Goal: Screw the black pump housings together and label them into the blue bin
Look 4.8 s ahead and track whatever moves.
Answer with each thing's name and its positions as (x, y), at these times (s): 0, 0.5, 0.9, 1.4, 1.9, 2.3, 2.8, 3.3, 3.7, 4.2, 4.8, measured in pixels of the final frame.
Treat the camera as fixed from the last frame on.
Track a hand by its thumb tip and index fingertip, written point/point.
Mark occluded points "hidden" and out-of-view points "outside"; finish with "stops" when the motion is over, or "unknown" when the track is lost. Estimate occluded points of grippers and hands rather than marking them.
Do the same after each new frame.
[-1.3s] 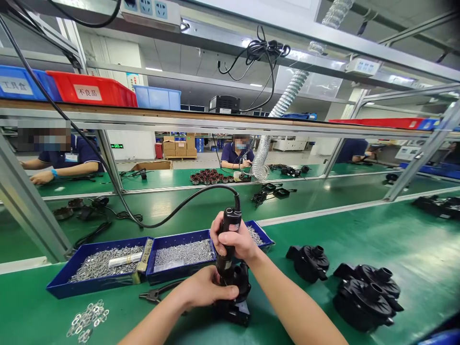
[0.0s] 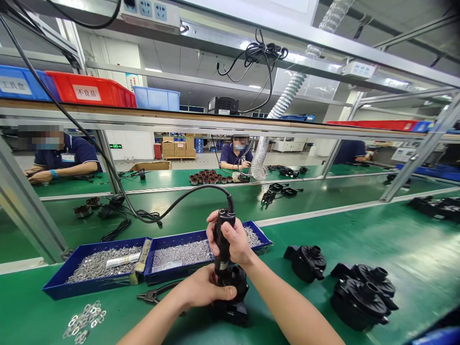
left hand: (240, 296)/(236, 281) (240, 295)/(229, 284) (241, 295)/(231, 284) (241, 299)/(233, 283) (240, 297)/(237, 282) (238, 300)/(237, 281) (233, 297)/(235, 282) (189, 261)/(191, 255) (185, 254)/(188, 257) (208, 280)/(207, 283) (212, 287)/(207, 290)
right hand: (223, 224)/(210, 222) (207, 227)/(210, 224) (208, 228)/(212, 226) (232, 223)/(208, 223) (208, 236)/(208, 225) (203, 250)/(209, 238) (206, 242)/(209, 232) (207, 232)/(212, 226) (213, 228)/(221, 228) (212, 230)/(220, 228) (211, 232)/(220, 229)

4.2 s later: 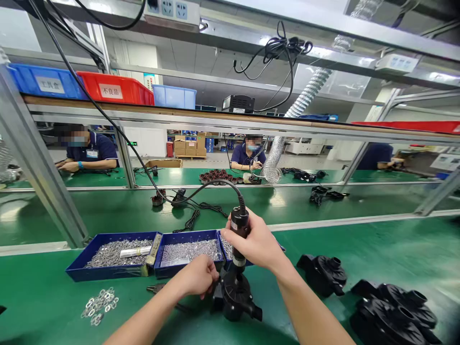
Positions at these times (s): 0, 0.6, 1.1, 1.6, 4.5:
black corded electric screwdriver: (239, 240) (238, 240) (243, 241) (248, 241) (235, 243)
black pump housing: (236, 296) (236, 296) (236, 296) (237, 296) (239, 282)
left hand: (215, 280)/(215, 283) (220, 287)/(214, 290) (217, 289)/(211, 291) (240, 303)/(221, 290) (238, 290)/(224, 276)
right hand: (222, 230)/(231, 229) (222, 232)/(231, 230) (226, 235)/(234, 230) (232, 237)/(238, 230) (237, 239)/(219, 225)

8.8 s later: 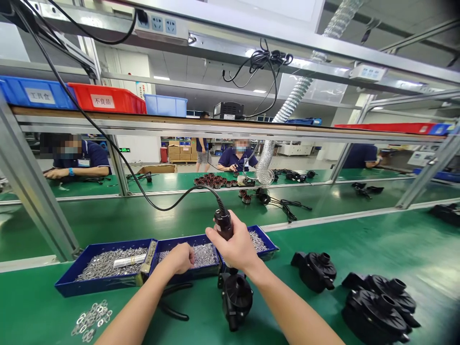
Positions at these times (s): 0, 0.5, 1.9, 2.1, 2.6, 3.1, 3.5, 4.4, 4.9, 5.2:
black corded electric screwdriver: (227, 241) (223, 243) (233, 240) (233, 240) (242, 240) (242, 238) (237, 245) (227, 248) (227, 253) (229, 250)
left hand: (189, 268)/(193, 267) (195, 267)/(199, 265) (222, 308)/(220, 302) (218, 308)/(218, 302) (242, 328)/(225, 310) (239, 310)/(227, 296) (245, 303)/(230, 292) (230, 303)/(225, 300) stops
right hand: (208, 230)/(217, 229) (205, 235)/(215, 232) (214, 233)/(221, 226) (214, 234)/(221, 226) (225, 234)/(235, 230) (227, 228)/(233, 229) (220, 238)/(226, 236) (210, 253)/(213, 237) (209, 253)/(213, 241) (212, 249)/(214, 237)

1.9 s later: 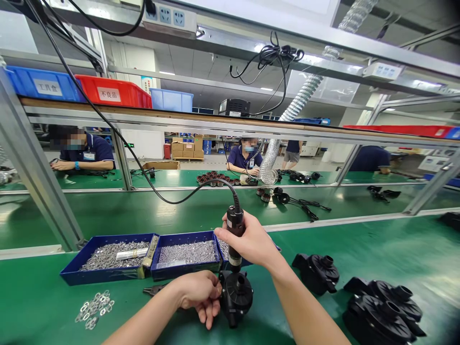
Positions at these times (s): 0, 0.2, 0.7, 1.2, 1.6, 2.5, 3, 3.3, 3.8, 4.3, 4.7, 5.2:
black corded electric screwdriver: (235, 238) (235, 238) (244, 239) (245, 237) (239, 243) (230, 245) (229, 251) (231, 248) (231, 249) (231, 238) stops
left hand: (221, 304)/(219, 299) (217, 304)/(218, 298) (242, 325)/(224, 307) (238, 307)/(227, 293) (245, 301)/(230, 289) (230, 300)/(225, 297) (232, 299)/(224, 298) (233, 300)/(225, 295) (235, 302)/(224, 293) (198, 253)/(198, 253) (187, 259)/(188, 261) (199, 262)/(196, 265)
right hand: (216, 230)/(224, 224) (217, 231)/(224, 224) (227, 232)/(237, 229) (230, 226)/(235, 227) (222, 235)/(228, 234) (212, 250)/(216, 234) (211, 250)/(215, 238) (215, 246)/(217, 234) (217, 248)/(217, 233) (216, 232)/(223, 225) stops

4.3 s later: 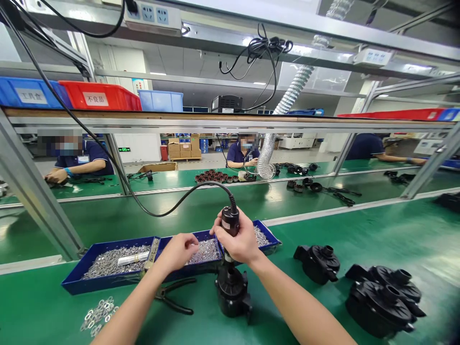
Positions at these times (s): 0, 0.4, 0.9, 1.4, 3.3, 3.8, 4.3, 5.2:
black corded electric screwdriver: (230, 236) (230, 236) (229, 235) (229, 236) (237, 235) (231, 242) (223, 247) (225, 244)
left hand: (200, 253)/(200, 253) (189, 260)/(190, 262) (201, 262)/(199, 265) (212, 292)/(212, 288) unknown
right hand: (215, 231)/(221, 223) (214, 230)/(222, 225) (214, 229)/(221, 224) (214, 229)/(221, 226) (222, 232)/(228, 219) (218, 232)/(223, 223) (208, 247)/(211, 233) (212, 242)/(213, 226)

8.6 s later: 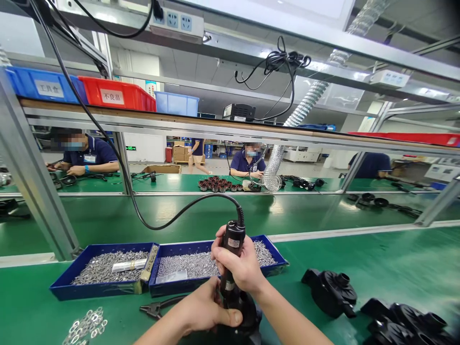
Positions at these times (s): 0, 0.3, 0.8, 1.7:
black corded electric screwdriver: (232, 258) (232, 258) (233, 258) (231, 270)
black pump housing: (240, 320) (240, 320) (240, 326) (228, 315)
right hand: (214, 251)/(218, 240) (214, 250)/(218, 240) (215, 247)/(220, 237) (217, 270)/(218, 255)

